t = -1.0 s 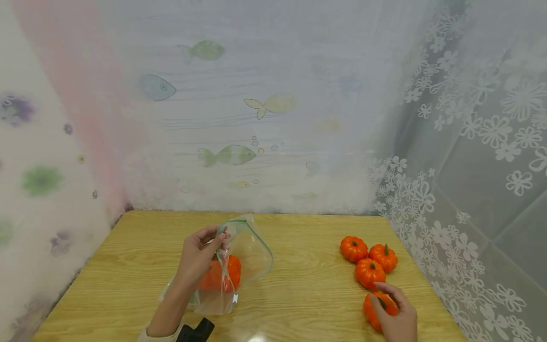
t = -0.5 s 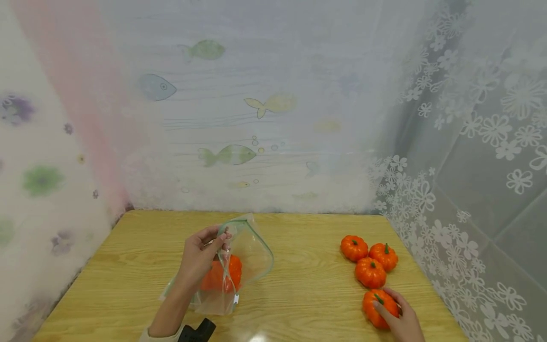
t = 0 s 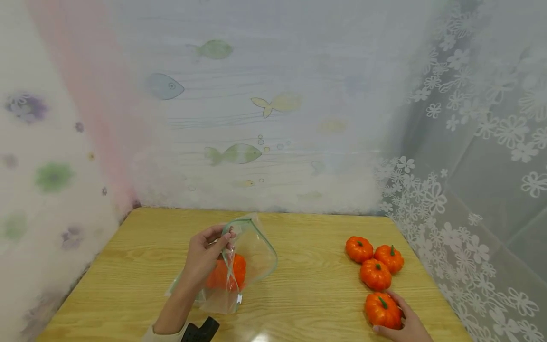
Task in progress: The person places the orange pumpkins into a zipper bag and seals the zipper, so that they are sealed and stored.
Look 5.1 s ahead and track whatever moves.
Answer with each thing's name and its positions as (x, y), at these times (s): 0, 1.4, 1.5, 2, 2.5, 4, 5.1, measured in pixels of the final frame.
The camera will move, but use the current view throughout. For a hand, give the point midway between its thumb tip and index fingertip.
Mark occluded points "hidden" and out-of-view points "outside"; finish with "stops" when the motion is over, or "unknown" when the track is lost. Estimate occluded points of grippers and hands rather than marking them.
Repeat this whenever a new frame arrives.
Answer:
clear zipper bag: (235, 265) (235, 254) (235, 254) (235, 254) (233, 254) stops
small orange pumpkin: (383, 312) (358, 291) (357, 290) (345, 286) (334, 281) (299, 273) (265, 241)
right hand: (377, 304) (357, 289) (355, 287) (344, 284) (333, 277) (301, 273) (268, 240)

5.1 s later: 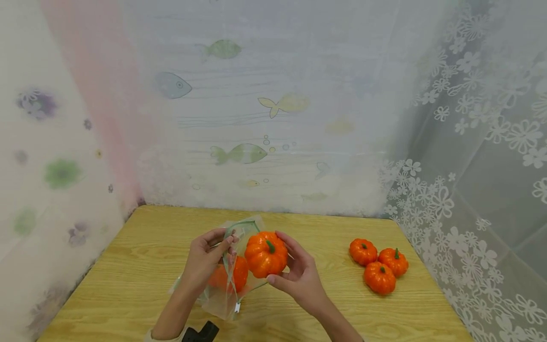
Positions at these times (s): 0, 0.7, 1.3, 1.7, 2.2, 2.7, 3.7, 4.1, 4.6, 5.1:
clear zipper bag: (233, 268) (229, 266) (231, 265) (232, 266) (232, 265) (231, 265) (237, 253) (237, 255) (238, 257) (234, 253)
small orange pumpkin: (266, 255) (260, 254) (260, 255) (261, 257) (258, 258) (247, 267) (247, 261) (245, 264) (245, 266) (242, 262)
small orange pumpkin: (229, 275) (223, 272) (224, 271) (225, 272) (224, 271) (222, 272) (223, 265) (221, 267) (222, 268) (218, 262)
left hand: (231, 236) (237, 226) (241, 226) (241, 227) (240, 227) (239, 227) (231, 212) stops
right hand: (269, 251) (260, 250) (258, 251) (256, 253) (254, 253) (251, 253) (296, 249) (333, 260) (378, 270) (382, 274)

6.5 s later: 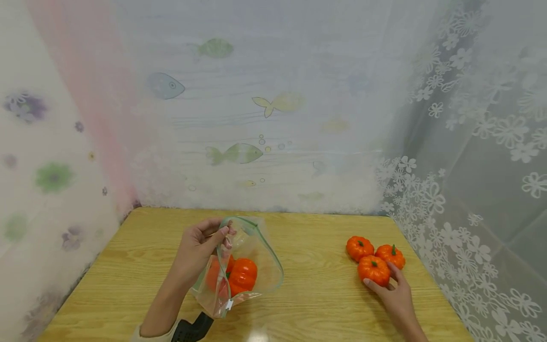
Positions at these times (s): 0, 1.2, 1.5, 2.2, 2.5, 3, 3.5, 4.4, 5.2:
small orange pumpkin: (243, 275) (243, 277) (244, 278) (244, 279) (244, 280) (243, 281) (245, 281) (240, 289) (241, 283)
small orange pumpkin: (373, 272) (338, 275) (331, 281) (318, 289) (314, 287) (296, 285) (278, 272) (256, 264) (256, 250)
left hand: (229, 226) (231, 228) (231, 230) (233, 229) (233, 229) (233, 232) (235, 232) (240, 232) (241, 230)
right hand: (374, 268) (338, 274) (331, 278) (318, 285) (316, 283) (299, 280) (280, 270) (256, 258) (253, 246)

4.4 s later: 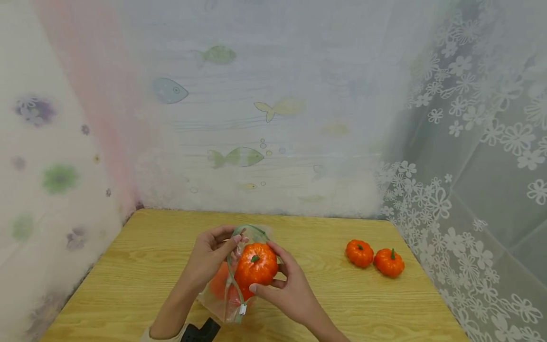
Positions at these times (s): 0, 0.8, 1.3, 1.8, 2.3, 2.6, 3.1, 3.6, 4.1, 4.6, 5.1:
clear zipper bag: (232, 276) (231, 270) (233, 266) (233, 265) (234, 264) (235, 262) (236, 260) (235, 250) (237, 247) stops
small orange pumpkin: (240, 290) (241, 284) (244, 280) (244, 279) (243, 278) (243, 279) (243, 277) (239, 268) (238, 271) (232, 266) (234, 269)
small orange pumpkin: (256, 266) (256, 252) (257, 247) (254, 246) (252, 245) (251, 244) (248, 243) (243, 235) (238, 231) (244, 236) (245, 238)
small orange pumpkin: (221, 281) (223, 279) (224, 275) (222, 274) (221, 272) (222, 272) (224, 269) (220, 264) (230, 249) (225, 249) (226, 252)
left hand: (241, 234) (242, 232) (245, 231) (245, 229) (247, 230) (246, 227) (247, 227) (234, 213) (220, 201) (216, 198) (218, 203)
right hand: (257, 260) (253, 248) (251, 243) (249, 242) (247, 242) (242, 241) (242, 240) (262, 234) (326, 241) (351, 252) (358, 251)

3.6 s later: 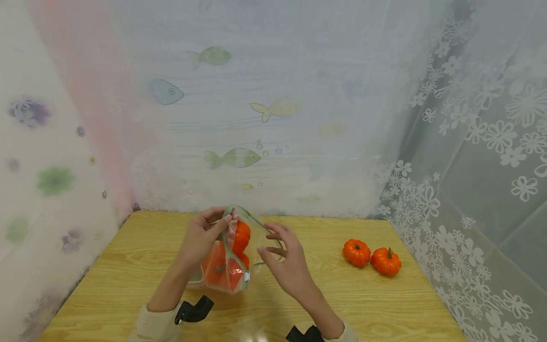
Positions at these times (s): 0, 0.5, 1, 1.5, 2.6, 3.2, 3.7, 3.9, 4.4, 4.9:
small orange pumpkin: (239, 236) (235, 232) (240, 237) (242, 239) (246, 245) (244, 241) (244, 243) stops
small orange pumpkin: (356, 253) (356, 253) (356, 253) (352, 248) (345, 248) (336, 240) (325, 244) (322, 246) (316, 253) (308, 257)
small orange pumpkin: (216, 265) (226, 250) (222, 250) (222, 253) (227, 259) stops
left hand: (230, 214) (216, 202) (212, 200) (214, 205) (218, 213) (220, 210) (221, 213) stops
right hand: (259, 235) (322, 241) (347, 252) (354, 250) (345, 245) (338, 239) (328, 243) (325, 245) (319, 252) (311, 255)

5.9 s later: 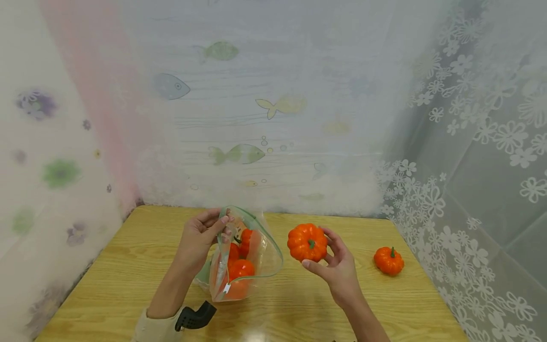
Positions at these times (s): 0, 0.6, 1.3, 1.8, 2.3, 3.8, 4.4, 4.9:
small orange pumpkin: (307, 243) (286, 232) (252, 233) (250, 238) (250, 243) (249, 246) (252, 243) (248, 241)
right hand: (309, 243) (288, 231) (255, 229) (252, 235) (252, 238) (245, 241) stops

